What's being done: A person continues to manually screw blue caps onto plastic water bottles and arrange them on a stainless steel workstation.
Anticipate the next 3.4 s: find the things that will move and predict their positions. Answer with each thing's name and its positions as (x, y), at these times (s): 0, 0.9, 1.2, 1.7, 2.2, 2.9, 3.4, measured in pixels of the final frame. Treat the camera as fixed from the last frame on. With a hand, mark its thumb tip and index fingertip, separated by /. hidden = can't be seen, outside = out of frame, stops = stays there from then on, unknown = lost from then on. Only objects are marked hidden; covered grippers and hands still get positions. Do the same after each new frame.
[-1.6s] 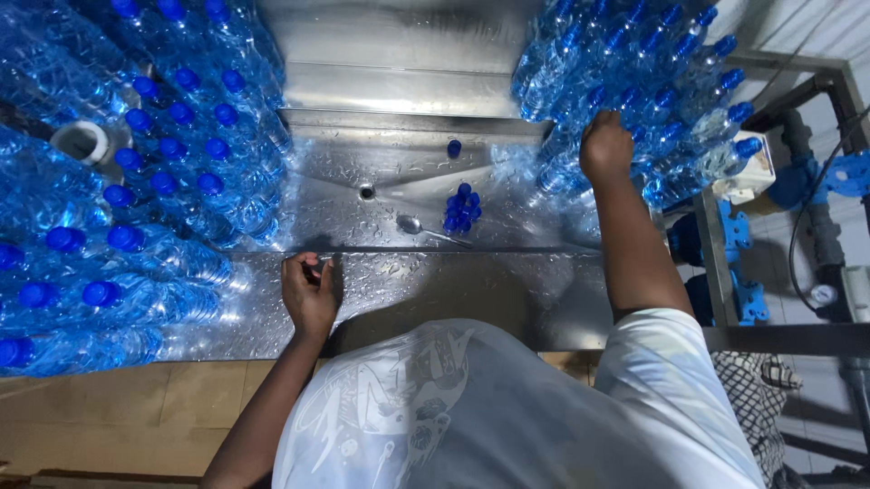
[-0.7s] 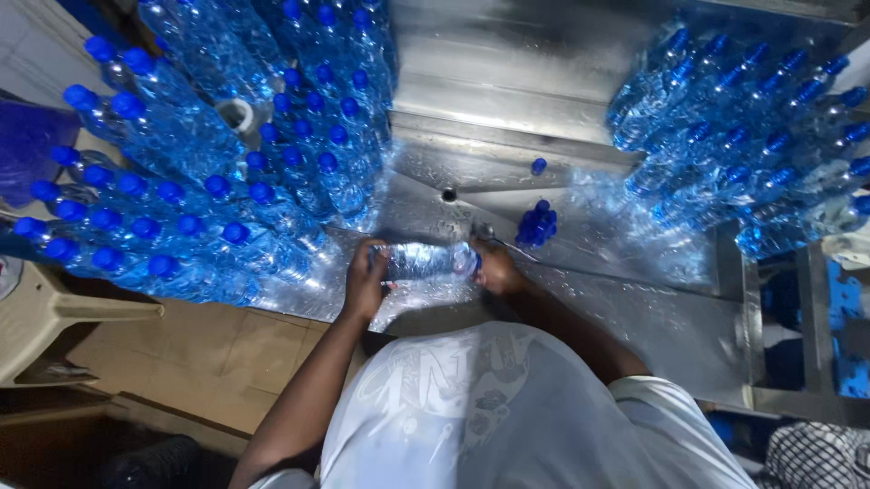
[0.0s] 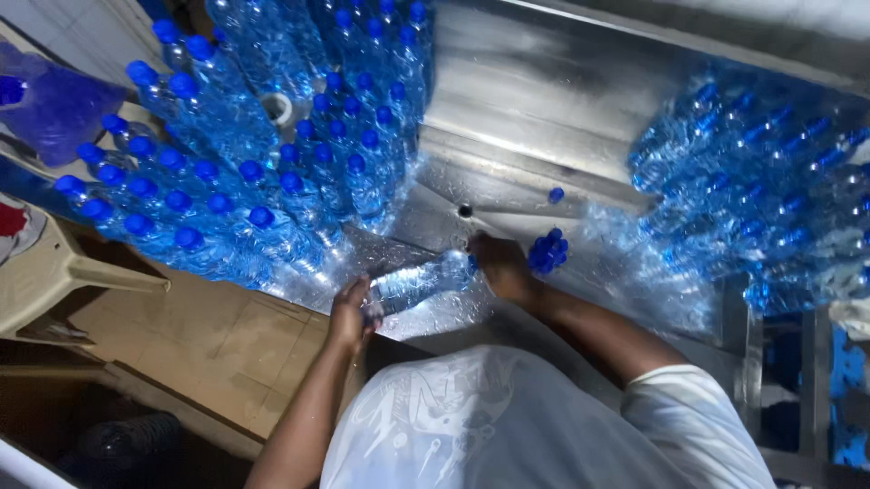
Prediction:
clear water bottle: (419, 283) (310, 284) (258, 279) (267, 274) stops
clear water bottle: hidden hidden hidden hidden hidden (705, 266) (468, 278)
left hand: (372, 277)/(379, 290) (307, 309)/(275, 284) (300, 296)/(256, 277) (313, 297)/(257, 283) (391, 287)/(358, 275) (434, 278)/(418, 258) (401, 238)/(441, 259)
right hand: (461, 261)/(454, 253) (351, 266)/(368, 272) (241, 293)/(269, 274) (464, 283)/(487, 263) (530, 254)/(528, 236) (718, 216)/(736, 216) (528, 254)/(520, 240)

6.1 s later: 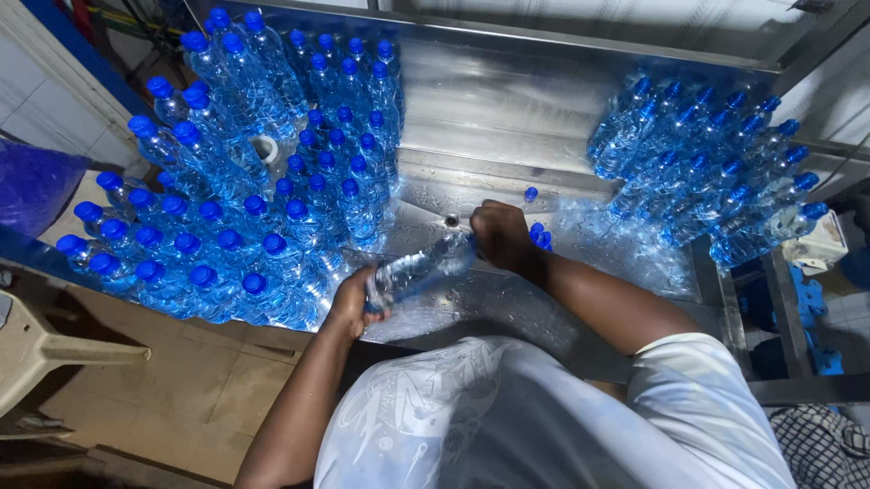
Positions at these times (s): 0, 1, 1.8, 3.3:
clear water bottle: (420, 272) (358, 244) (351, 242) (351, 242)
blue bottle cap: hidden (360, 211) (334, 213) (334, 213)
left hand: (379, 266)/(387, 282) (403, 310)/(414, 299) (402, 280)/(406, 277) (431, 277)/(434, 278)
right hand: (473, 215)/(483, 240) (337, 229)/(348, 207) (470, 285)/(475, 257) (619, 186)/(628, 185)

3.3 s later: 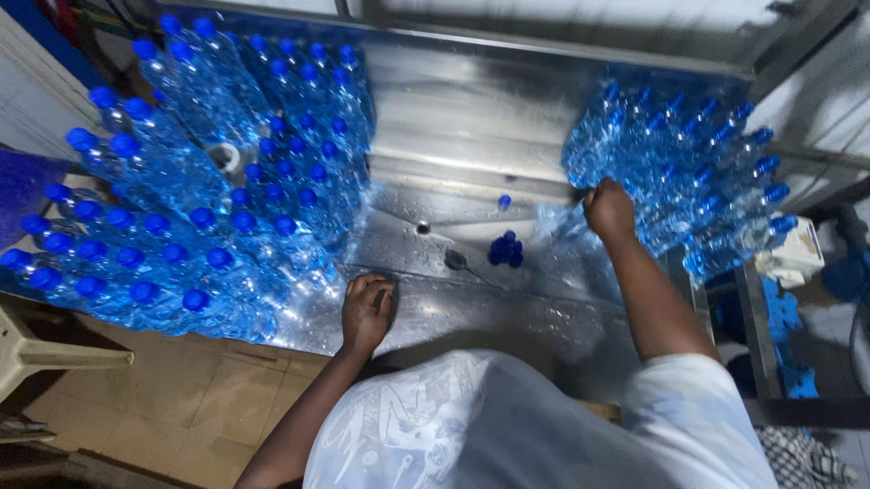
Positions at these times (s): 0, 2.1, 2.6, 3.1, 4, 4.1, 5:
clear water bottle: (586, 225) (359, 278) (338, 297) (285, 288) stops
blue bottle cap: hidden hidden hidden hidden (563, 187) (601, 156) hidden
left hand: (391, 289)/(394, 289) (300, 288)/(316, 291) (337, 335)/(311, 320) (319, 305)/(265, 295) (355, 301)/(340, 295) (351, 303)/(337, 297) (364, 286)/(366, 292)
right hand: (584, 192)/(594, 192) (423, 238)/(431, 262) (372, 255)/(370, 253) (411, 257)/(415, 262) (545, 192)/(549, 174) (602, 136)/(598, 143) (536, 189)/(544, 185)

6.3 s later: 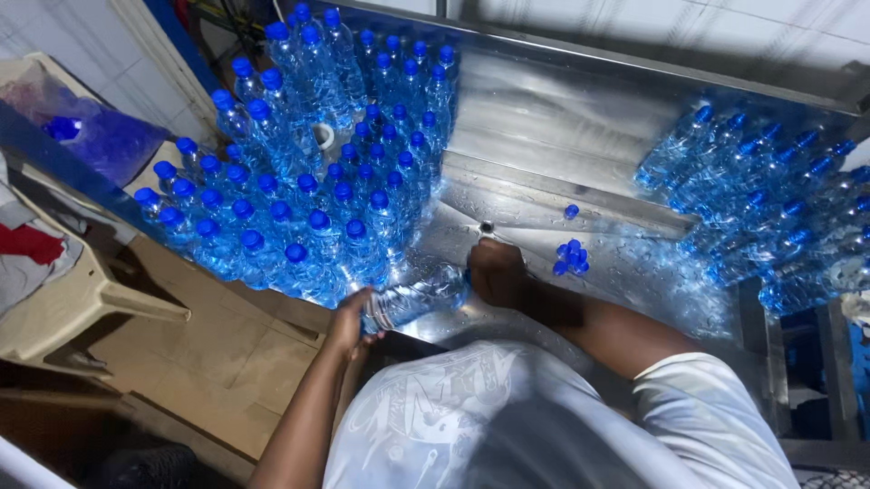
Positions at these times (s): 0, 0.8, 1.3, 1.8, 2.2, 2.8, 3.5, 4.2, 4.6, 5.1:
clear water bottle: (415, 297) (372, 304) (359, 287) stops
clear water bottle: hidden hidden hidden hidden hidden (743, 260) (511, 284) (478, 285) (493, 284) (508, 275)
blue bottle cap: (466, 277) (402, 272) (342, 262) stops
blue bottle cap: hidden hidden hidden hidden (676, 276) hidden hidden (543, 275) hidden hidden
blue bottle cap: hidden hidden hidden hidden (647, 297) (602, 260) stops
left hand: (373, 293)/(382, 305) (383, 329)/(348, 309) (387, 307)/(332, 291) (409, 319)/(385, 322) (445, 297)/(430, 285) (459, 286)/(456, 279) (478, 238)/(499, 259) (447, 261)/(448, 268) (458, 264)/(458, 281) (497, 264)/(485, 253)
right hand: (461, 285)/(469, 281) (382, 279)/(391, 279) (444, 334)/(450, 316) (549, 267)/(553, 249) (675, 288)/(665, 265) (782, 221)/(796, 217) (583, 257)/(570, 250) (529, 288)/(539, 265) (544, 269)/(539, 268) (552, 268)/(543, 285)

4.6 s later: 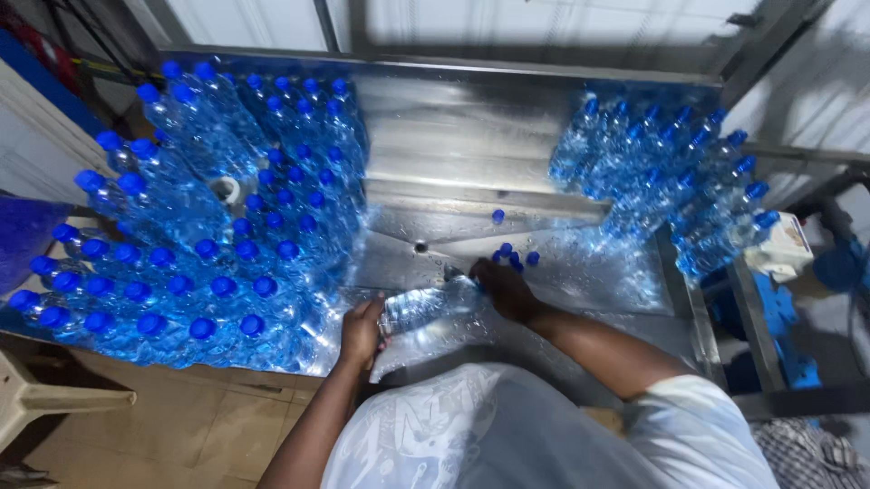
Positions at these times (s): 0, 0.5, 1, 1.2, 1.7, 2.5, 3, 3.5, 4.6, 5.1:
clear water bottle: (430, 306) (443, 293) (401, 237) (380, 158) (379, 129) stops
clear water bottle: hidden hidden hidden hidden hidden (572, 150) (558, 136) (428, 292) (453, 271) (449, 278)
blue bottle cap: hidden hidden hidden (377, 138) (373, 89) stops
left hand: (388, 295)/(391, 310) (422, 289)/(409, 280) (404, 293)/(373, 263) (404, 311)/(375, 273) (404, 307)/(377, 278) (402, 305)/(377, 275) (406, 301)/(381, 272) (381, 266)/(391, 276) (406, 270)/(412, 278) (398, 271)/(405, 285)
right hand: (469, 285)/(467, 283) (483, 279)/(480, 296) (408, 178)/(420, 193) (360, 137)/(370, 127) (392, 151)/(397, 138) (590, 90)/(599, 85) (547, 127)/(555, 117) (485, 251)/(469, 244) (514, 235)/(503, 254) (500, 264)/(509, 267)

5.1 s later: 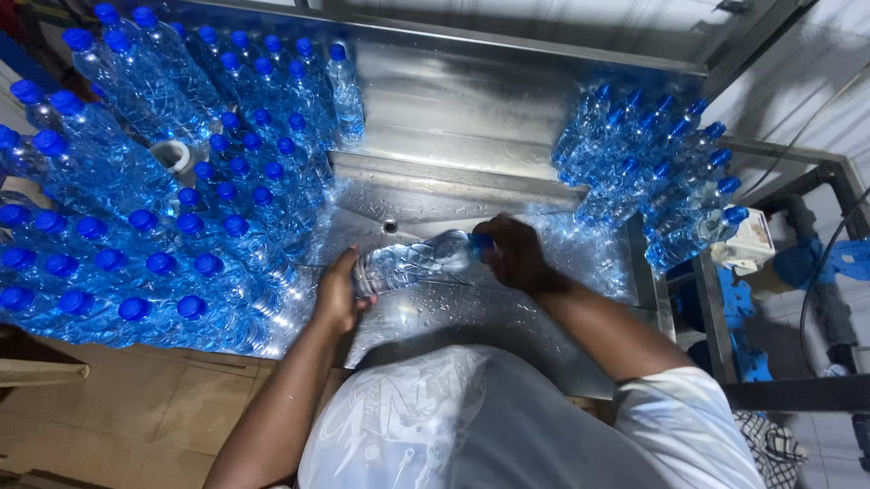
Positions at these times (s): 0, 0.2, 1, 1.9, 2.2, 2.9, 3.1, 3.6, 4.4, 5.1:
clear water bottle: (417, 262) (418, 275) (386, 146) (378, 104) stops
clear water bottle: hidden hidden hidden hidden hidden (605, 209) (596, 210) (444, 282) (402, 274) (401, 264)
left hand: (362, 255)/(370, 269) (363, 268)/(372, 286) (379, 326)/(344, 269) (373, 340)/(344, 271) (365, 337)/(336, 269) (373, 330)/(338, 266) (374, 317)/(348, 266) (402, 266)/(411, 265) (338, 241)/(368, 270) (348, 261)/(352, 259)
right hand: (469, 250)/(479, 253) (483, 255)/(489, 256) (370, 120)/(384, 112) (457, 250)/(456, 249) (580, 181)/(573, 182) (623, 173)/(637, 161) (608, 192)/(623, 178) (482, 257)/(475, 255) (468, 258)/(452, 250) (451, 238)/(452, 258)

